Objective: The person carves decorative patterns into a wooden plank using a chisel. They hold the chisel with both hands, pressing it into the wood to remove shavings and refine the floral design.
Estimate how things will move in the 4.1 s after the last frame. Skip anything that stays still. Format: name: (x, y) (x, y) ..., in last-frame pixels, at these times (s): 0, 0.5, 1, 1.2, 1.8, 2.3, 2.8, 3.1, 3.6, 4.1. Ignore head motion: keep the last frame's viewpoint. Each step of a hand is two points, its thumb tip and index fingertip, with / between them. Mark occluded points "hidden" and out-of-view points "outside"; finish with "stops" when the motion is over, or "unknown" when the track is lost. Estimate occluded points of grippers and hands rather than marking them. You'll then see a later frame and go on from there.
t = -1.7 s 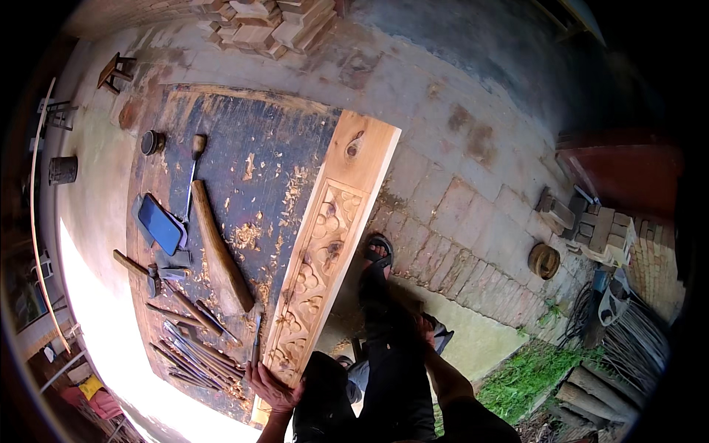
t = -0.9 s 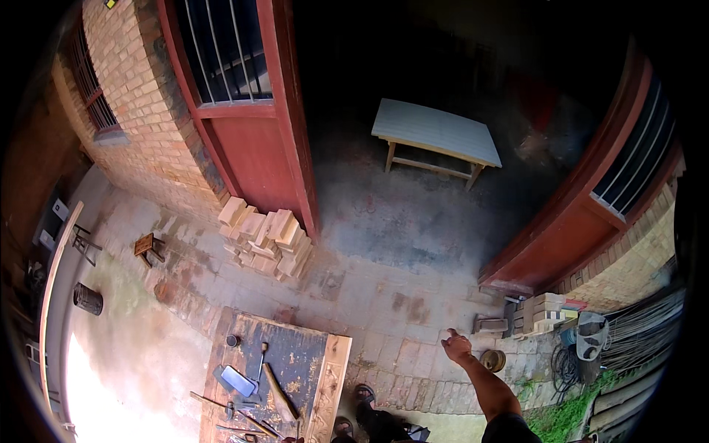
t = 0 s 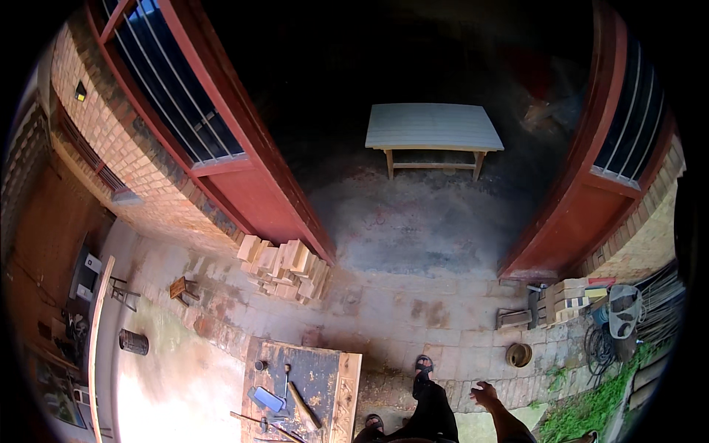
right hand: (472, 391)/(477, 383) (491, 392)/(490, 393) (443, 426)/(445, 425) (437, 409)/(439, 410) (441, 424)/(443, 425) (434, 424)/(435, 424) (436, 435)/(438, 437) (420, 418)/(422, 418) (450, 418)/(451, 420) (462, 226)/(473, 196)

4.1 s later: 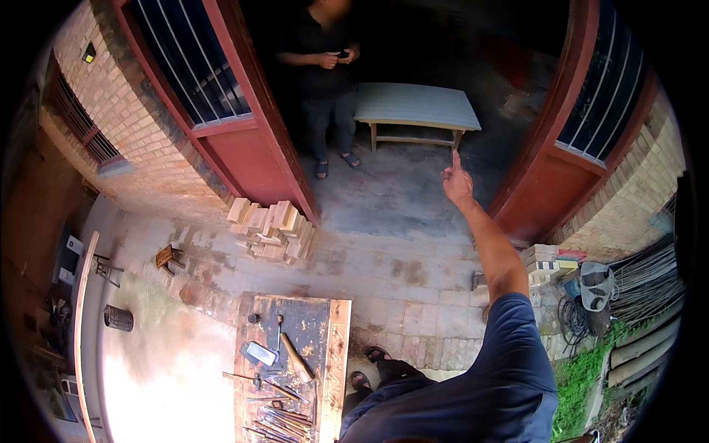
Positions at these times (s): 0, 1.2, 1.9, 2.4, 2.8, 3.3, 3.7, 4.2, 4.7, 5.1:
dark cloth: hidden hidden hidden (401, 390) (401, 390) (401, 390) (412, 401) (397, 396) (403, 389) hidden
left hand: (328, 390)/(331, 391) outside outside (339, 438)/(334, 436) (338, 432)/(330, 429) (331, 437)/(323, 433) (329, 438)/(321, 435) (334, 439)/(325, 438) (339, 435)/(330, 432) (338, 430)/(328, 427)
right hand: (440, 180)/(450, 157) (425, 396)/(426, 393) (395, 386)/(399, 390) (412, 393)/(416, 396) (427, 415)/(439, 408) (431, 407)/(444, 417) (435, 422)/(437, 424) outside/(415, 442) (427, 409)/(430, 407) (428, 404)/(428, 400)

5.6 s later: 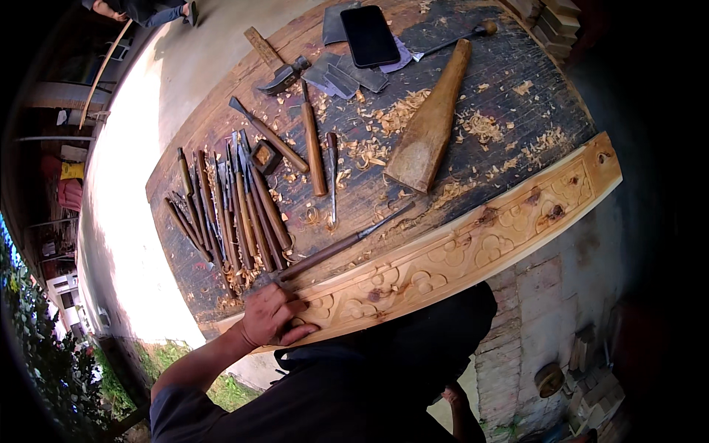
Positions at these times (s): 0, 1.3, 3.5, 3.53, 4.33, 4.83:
long chisel with dark wooden handle: (341, 245) (341, 245) (263, 128) (263, 126) (356, 102) (530, 122)
left hand: (315, 326)/(304, 305) (321, 314)/(307, 292) (317, 306)/(299, 294) (317, 306)/(299, 294) (310, 298)/(298, 295) (365, 60)/(324, 45)
right hand: (435, 379)/(435, 370) (526, 282)/(524, 283) (253, 146)/(255, 136) (253, 145)/(254, 135) (320, 102)/(314, 93) (502, 87)/(500, 66)

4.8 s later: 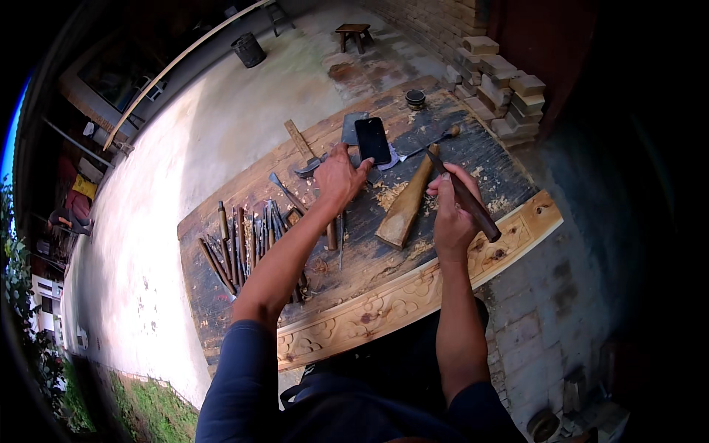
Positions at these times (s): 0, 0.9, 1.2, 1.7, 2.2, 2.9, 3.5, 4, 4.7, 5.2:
long chisel with dark wooden handle: (463, 195) (478, 196) (341, 340) (326, 367) (337, 362) (335, 358) (333, 357) (332, 354) (333, 353) (335, 348)
left hand: (370, 161)/(344, 147) (324, 268)/(323, 261) (345, 373)/(330, 342) (338, 351)/(343, 333) (337, 329)/(370, 315) (328, 340)/(357, 321) (318, 348)/(354, 326) (320, 333)/(355, 326) (320, 339)/(356, 325) (323, 328)/(358, 322)
right hand: (445, 177)/(446, 164) (471, 178)/(472, 166) (320, 338)/(335, 313) (298, 382)/(318, 363) (306, 402)/(330, 373) (308, 400)/(326, 368) (307, 398)/(320, 362) (301, 391)/(320, 359) (298, 387)/(322, 359) (301, 380)/(322, 351)

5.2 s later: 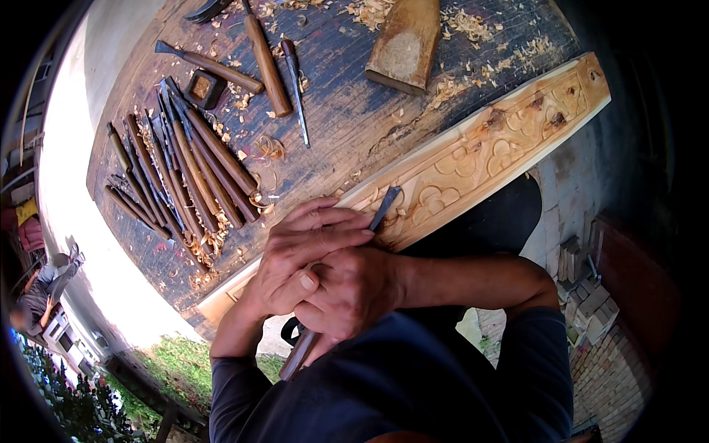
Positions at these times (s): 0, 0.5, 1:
left hand: (317, 288)/(359, 231) (284, 338)/(352, 233) (320, 304)/(355, 234)
right hand: (309, 353)/(320, 297) (303, 359)/(317, 304) (303, 357)/(296, 290)

